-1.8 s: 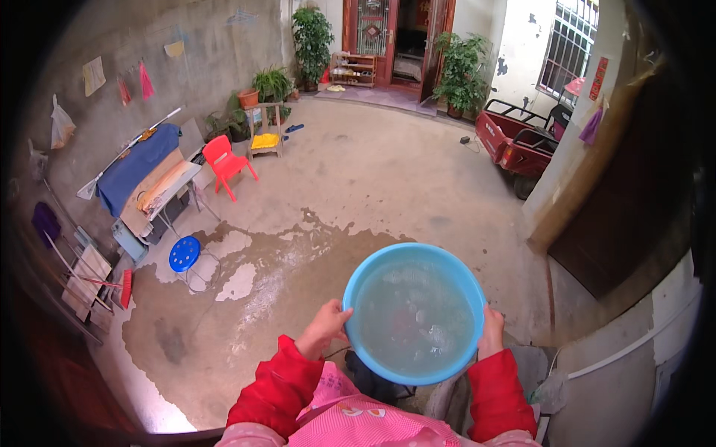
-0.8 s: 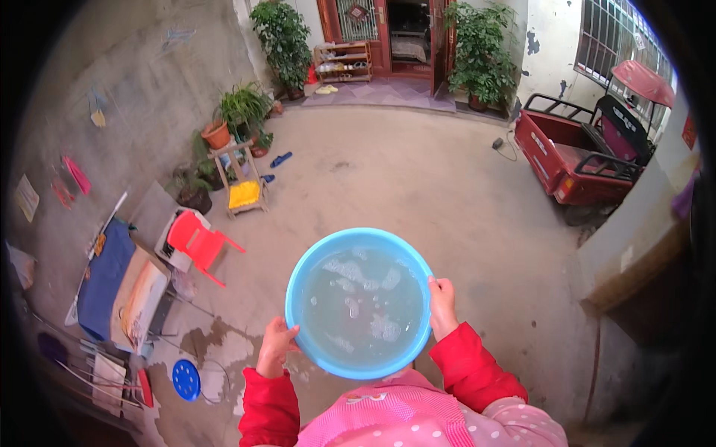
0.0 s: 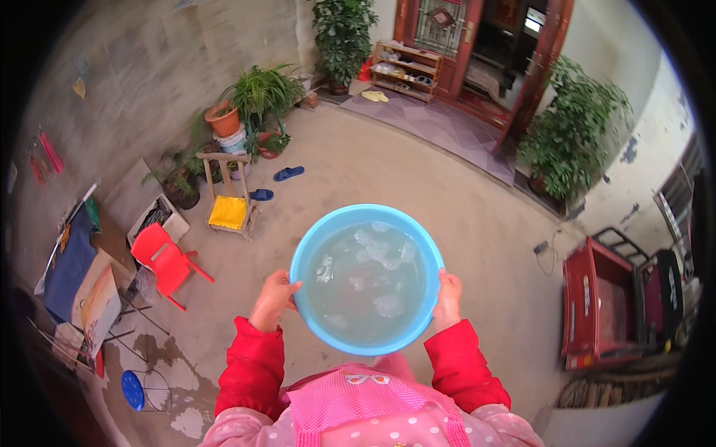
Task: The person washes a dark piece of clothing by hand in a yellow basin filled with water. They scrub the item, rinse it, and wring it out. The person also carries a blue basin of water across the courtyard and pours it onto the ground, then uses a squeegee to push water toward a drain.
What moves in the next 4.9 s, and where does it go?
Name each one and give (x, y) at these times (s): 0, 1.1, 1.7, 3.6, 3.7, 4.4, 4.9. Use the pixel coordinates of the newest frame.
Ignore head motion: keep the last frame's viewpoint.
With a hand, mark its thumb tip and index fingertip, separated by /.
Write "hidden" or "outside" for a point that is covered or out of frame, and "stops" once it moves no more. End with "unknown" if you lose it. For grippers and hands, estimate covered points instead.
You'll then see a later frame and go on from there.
blue plastic basin: (366, 279) (402, 105) (406, 91) (428, 121) (424, 115) (397, 82) (383, 71)
left hand: (299, 282)/(298, 281) (376, 109)/(373, 111) (400, 95)/(396, 98) (444, 136)/(443, 140) (441, 131)/(440, 135) (413, 89)/(407, 92) (391, 76)/(386, 79)
right hand: (442, 268)/(438, 276) (429, 100)/(430, 104) (417, 86)/(418, 86) (414, 103)/(412, 103) (414, 98)/(412, 98) (420, 80)/(419, 81) (425, 64)/(425, 65)

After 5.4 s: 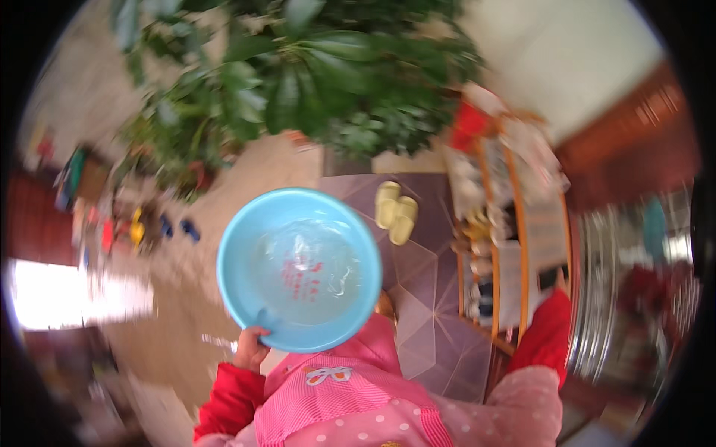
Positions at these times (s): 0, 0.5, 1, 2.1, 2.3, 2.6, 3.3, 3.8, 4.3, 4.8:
blue plastic basin: (299, 269) (360, 271) (393, 274) (396, 284) (372, 286) (339, 285) (217, 293) (133, 294) (152, 316) (119, 316)
left hand: (265, 332)/(267, 312) (323, 334)/(319, 311) (353, 333)/(347, 308) (352, 337)/(349, 315) (333, 339)/(334, 328) (296, 333)/(300, 318) (181, 406)/(183, 401) (158, 424)/(161, 421) (125, 409)/(126, 408) (101, 388)/(102, 387)
right hand: (554, 275)/(556, 273) (552, 269)/(556, 272) (545, 272)/(550, 277) (545, 257)/(559, 260) (520, 258)/(518, 254) (408, 313)/(404, 302) (223, 299)/(226, 299) (137, 291)/(134, 277) (149, 313)/(150, 301) (116, 315)/(117, 305)

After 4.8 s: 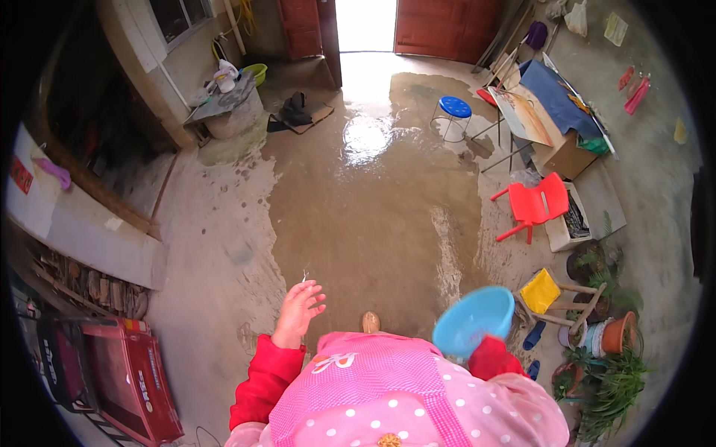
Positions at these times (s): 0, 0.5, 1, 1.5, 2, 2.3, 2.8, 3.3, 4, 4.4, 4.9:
blue plastic basin: (474, 321) (398, 162) (434, 172) (345, 68) (315, 44) (306, 47) (276, 49) (245, 59) (251, 80) stops
left hand: (310, 288)/(311, 283) (277, 167)/(279, 168) (295, 94)/(297, 96) (291, 64)/(292, 65) (284, 40)/(284, 41) (280, 40)/(280, 42) (265, 46)/(266, 47) (255, 54)/(256, 56) (257, 79)/(256, 86) (265, 88)/(265, 89) (263, 88)/(264, 90)
right hand: (485, 328)/(496, 327) (417, 184)/(422, 178) (434, 170)/(439, 174) (360, 71)/(362, 74) (331, 44)/(331, 46) (318, 45)/(318, 44) (288, 44)/(288, 40) (256, 53)/(249, 51) (255, 71)/(256, 74) (248, 74)/(245, 73) (247, 72)/(245, 72)

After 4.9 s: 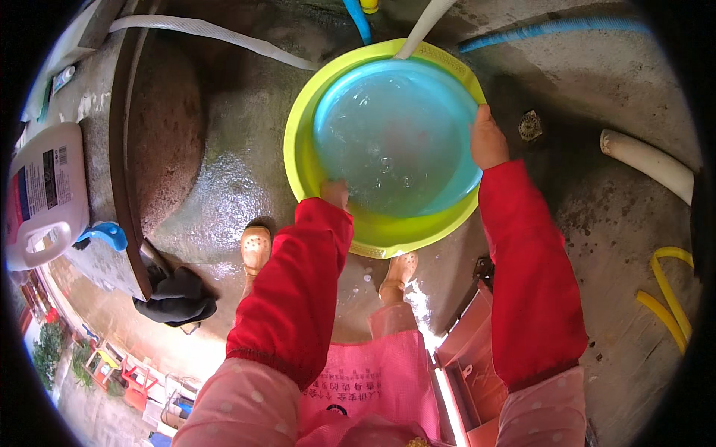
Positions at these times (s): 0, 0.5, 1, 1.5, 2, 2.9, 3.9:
blue plastic basin: (397, 139) (412, 168) (410, 330) outside (104, 434) (61, 373) (51, 355)
left hand: (343, 180)/(342, 179) (334, 219)/(327, 220) (282, 402)/(277, 390) outside outside/(130, 443) (80, 397)/(81, 394) (67, 373)/(68, 371)
right hand: (473, 123)/(478, 114) (497, 146)/(507, 131) (569, 242)/(572, 207) outside unknown

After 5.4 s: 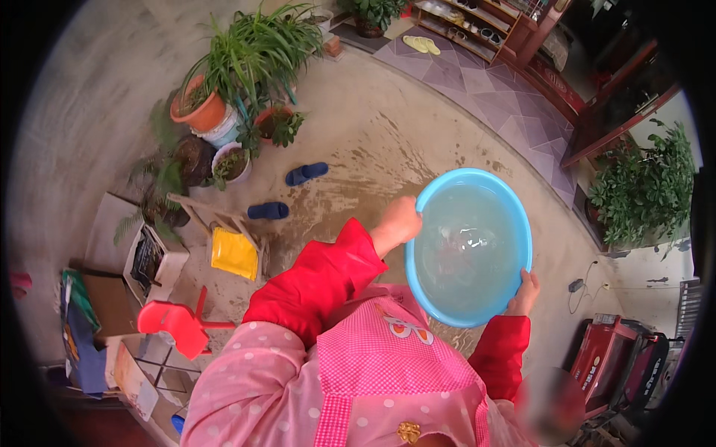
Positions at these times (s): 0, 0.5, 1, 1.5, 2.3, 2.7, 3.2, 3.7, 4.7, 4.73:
blue plastic basin: (469, 247) (461, 163) (415, 104) (356, 79) (348, 81) (389, 70) (421, 89) (457, 170) (508, 208) (513, 205)
left hand: (419, 217)/(414, 214) (409, 146)/(403, 147) (362, 100)/(358, 103) (306, 85)/(302, 87) (295, 81)/(296, 82) (344, 55)/(344, 56) (408, 57)/(409, 58) (480, 147)/(482, 147) (539, 200)/(539, 199) (544, 199)/(544, 197)
right hand: (523, 271)/(524, 268) (521, 170)/(522, 173) (476, 101)/(476, 105) (413, 62)/(415, 65) (392, 80)/(393, 82) (431, 80)/(431, 86) (442, 124)/(437, 129) (434, 209)/(428, 207) (469, 229)/(468, 229) (475, 225)/(474, 225)

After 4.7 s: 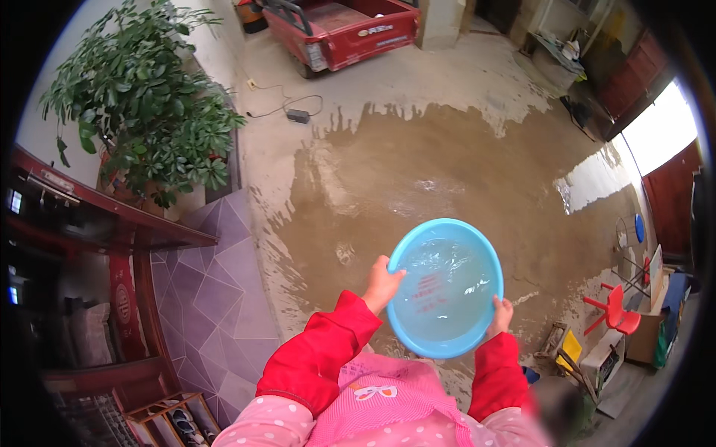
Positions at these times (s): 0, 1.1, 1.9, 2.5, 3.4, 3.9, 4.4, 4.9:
blue plastic basin: (444, 288) (406, 118) (370, 27) (359, 13) (292, 87) (278, 154) (372, 117) (457, 122)
left hand: (402, 267)/(394, 267) (328, 67)/(331, 74) (328, 22)/(335, 17) (324, 11)/(328, 5) (257, 98)/(260, 93) (252, 148)/(253, 147) (343, 110)/(344, 109) (353, 77)/(354, 84)
right hand: (495, 294)/(493, 294) (431, 156)/(437, 151) (394, 58)/(403, 63) (383, 38)/(390, 43) (318, 107)/(322, 106) (295, 174)/(296, 175) (381, 144)/(385, 145) (448, 143)/(457, 148)

